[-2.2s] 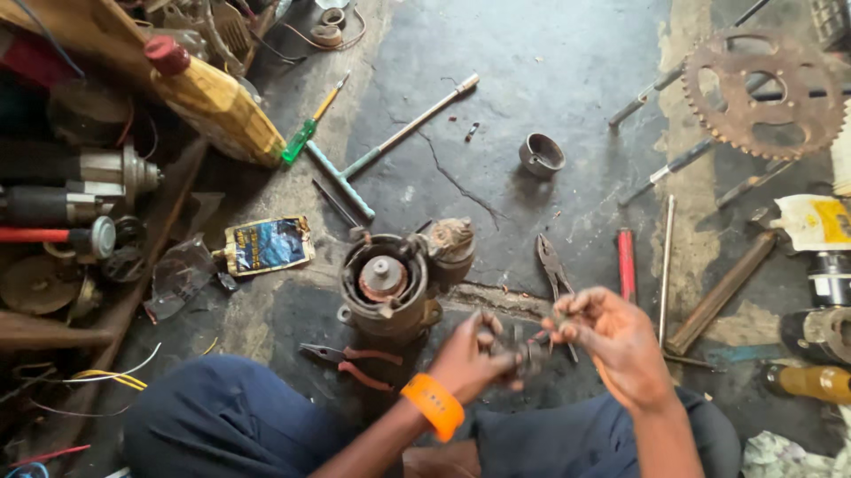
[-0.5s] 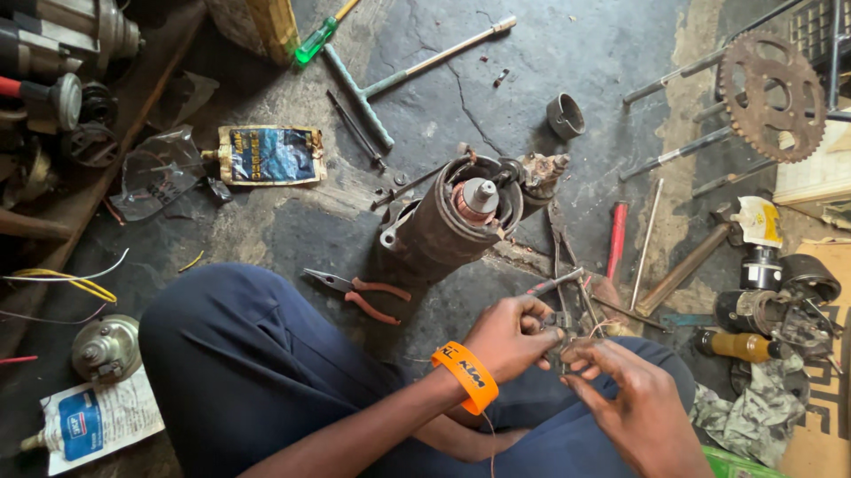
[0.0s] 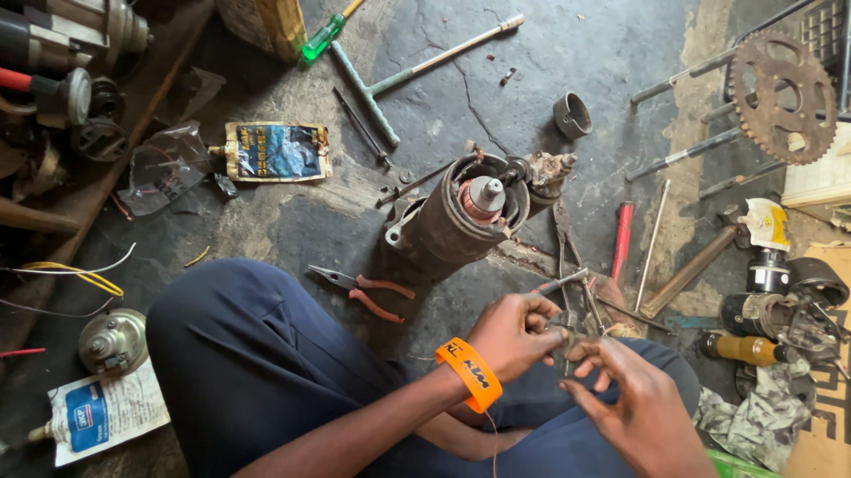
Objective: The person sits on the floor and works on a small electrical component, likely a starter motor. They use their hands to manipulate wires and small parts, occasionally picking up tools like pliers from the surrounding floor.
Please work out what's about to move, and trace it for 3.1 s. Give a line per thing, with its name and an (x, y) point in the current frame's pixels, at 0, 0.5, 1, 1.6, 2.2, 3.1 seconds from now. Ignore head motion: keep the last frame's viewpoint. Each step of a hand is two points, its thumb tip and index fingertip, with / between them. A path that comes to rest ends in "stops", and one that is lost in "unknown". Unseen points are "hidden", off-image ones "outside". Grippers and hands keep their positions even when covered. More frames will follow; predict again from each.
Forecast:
metal brush holder plate: (564, 340) (557, 321) (551, 307) (533, 299) (526, 304) (516, 285)
left hand: (563, 335)/(557, 320) (562, 326)/(562, 309) (553, 310)/(551, 289) (539, 306)/(542, 285) (556, 299)/(572, 282) (506, 289)/(508, 269)
right hand: (568, 389)/(577, 352) (560, 370)/(570, 328) (579, 316)/(602, 269) (549, 310)/(551, 281) (530, 294)/(524, 277) (512, 289)/(525, 263)

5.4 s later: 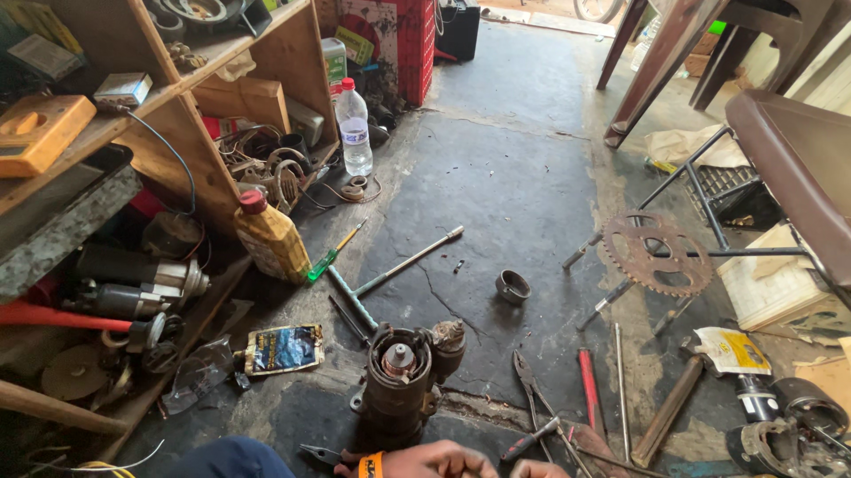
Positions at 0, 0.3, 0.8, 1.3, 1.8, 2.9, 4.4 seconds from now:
metal brush holder plate: hidden (488, 471) (490, 466) (492, 459) (509, 466) (458, 476) (391, 347)

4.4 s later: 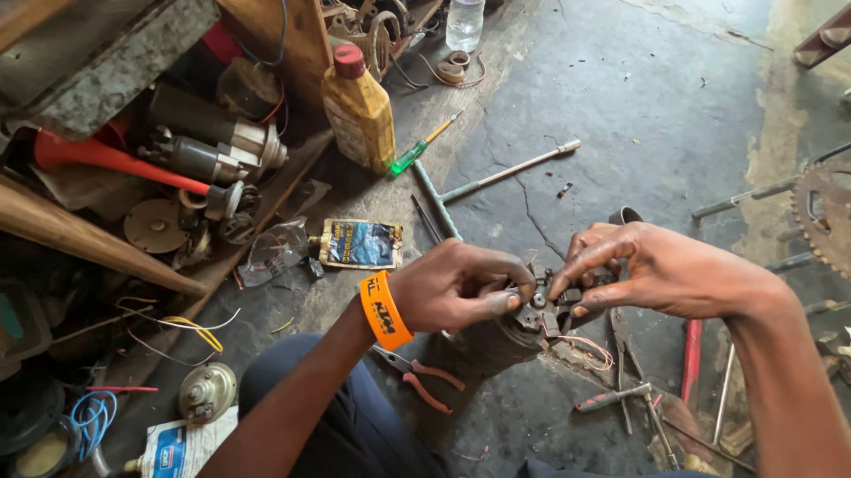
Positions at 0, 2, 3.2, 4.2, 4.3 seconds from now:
metal brush holder plate: (539, 308) outside outside (405, 293) (410, 293)
starter motor body with armature and solenoid: (485, 348) (485, 348) (485, 348) (494, 295) (489, 293)
left hand: (512, 303)/(530, 291) outside outside (405, 327)/(399, 302) (408, 325)/(403, 302)
right hand: (579, 315)/(547, 292) outside outside (543, 236)/(508, 258) (533, 228)/(495, 256)

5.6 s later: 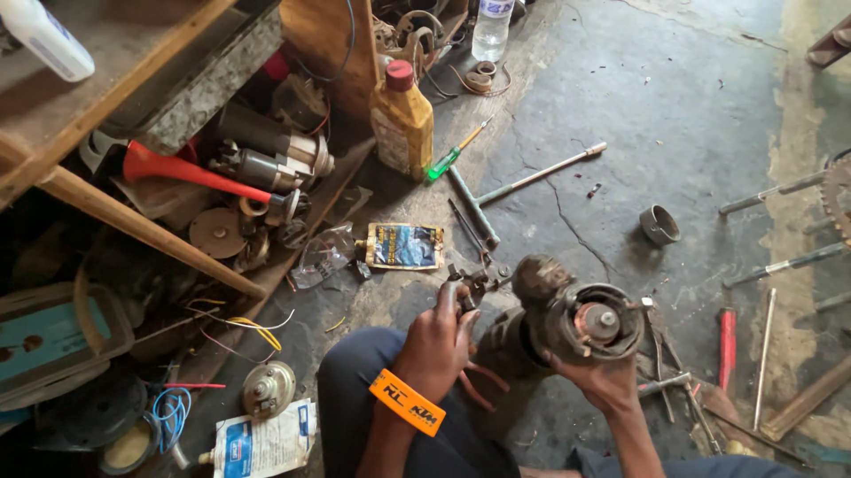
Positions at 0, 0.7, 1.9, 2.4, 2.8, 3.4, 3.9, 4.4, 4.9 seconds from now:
metal brush holder plate: (471, 285) (467, 288) (462, 296) (453, 289) (537, 355) (650, 458) (638, 475) (625, 382) (604, 308)
cylindrical motor housing: (592, 325) (585, 320) (753, 391) (627, 348) (610, 351) stops
starter motor body with armature and solenoid: (535, 319) (525, 314) (560, 308) stops
left hand: (476, 311)/(467, 290) (474, 313)/(466, 291) (470, 317)/(463, 296) (458, 314)/(449, 295) (522, 408)/(529, 374) outside/(639, 468) outside/(624, 466) (596, 387)/(612, 381) (571, 320)/(584, 336)
right hand: (546, 358)/(569, 317) (549, 361)/(566, 313) outside/(723, 333) (595, 354)/(638, 333) (598, 384)/(638, 334) (705, 462)/(683, 435) outside/(665, 469) (646, 371)/(623, 372) (623, 290)/(609, 308)

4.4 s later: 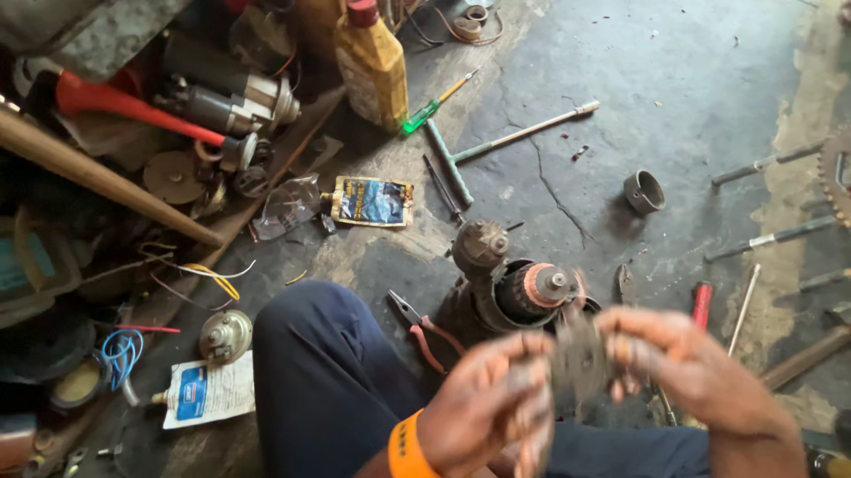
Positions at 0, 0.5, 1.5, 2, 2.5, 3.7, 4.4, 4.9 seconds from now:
metal brush holder plate: (578, 364) (565, 285) (564, 287) (564, 293) (566, 292) (558, 297) (570, 299) (563, 299)
left hand: (540, 369)/(560, 364) (526, 296)/(538, 314) (555, 294)/(552, 300) (555, 292)/(546, 308) (551, 292)/(546, 311) (539, 300)/(541, 308) stops
right hand: (605, 353)/(583, 352) (589, 267)/(575, 286) (588, 278)/(574, 275) (586, 278)/(570, 279) (587, 278)/(569, 278) (586, 280)/(575, 284) (597, 284)/(582, 288) (592, 281)/(573, 284)

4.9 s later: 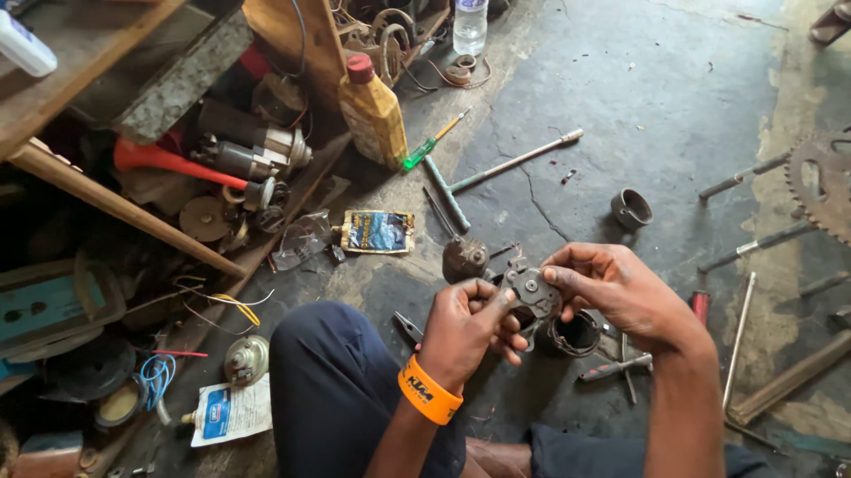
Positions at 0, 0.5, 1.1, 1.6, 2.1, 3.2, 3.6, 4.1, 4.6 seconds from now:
metal brush holder plate: (529, 291) (529, 282) (545, 278) (581, 276) (605, 278) (641, 267) (682, 252) (724, 324) (772, 389)
small carbon brush with wire: hidden hidden hidden (513, 292) (504, 291) (442, 256) (438, 255) (489, 284) (520, 313)
left hand: (510, 291)/(511, 304) (502, 284)/(507, 295) (513, 283)/(519, 278) (516, 285)/(524, 286) (511, 296)/(499, 280) (441, 264)/(448, 258) (440, 261)/(447, 266) (497, 293)/(491, 283) (529, 324)/(522, 312)
right hand: (552, 273)/(540, 278) (548, 265)/(540, 270) (566, 263)/(563, 269) (589, 261)/(586, 264) (611, 257)/(608, 255) (650, 245)/(648, 246) (680, 244)/(673, 248) (733, 295)/(705, 297) (778, 350)/(743, 350)

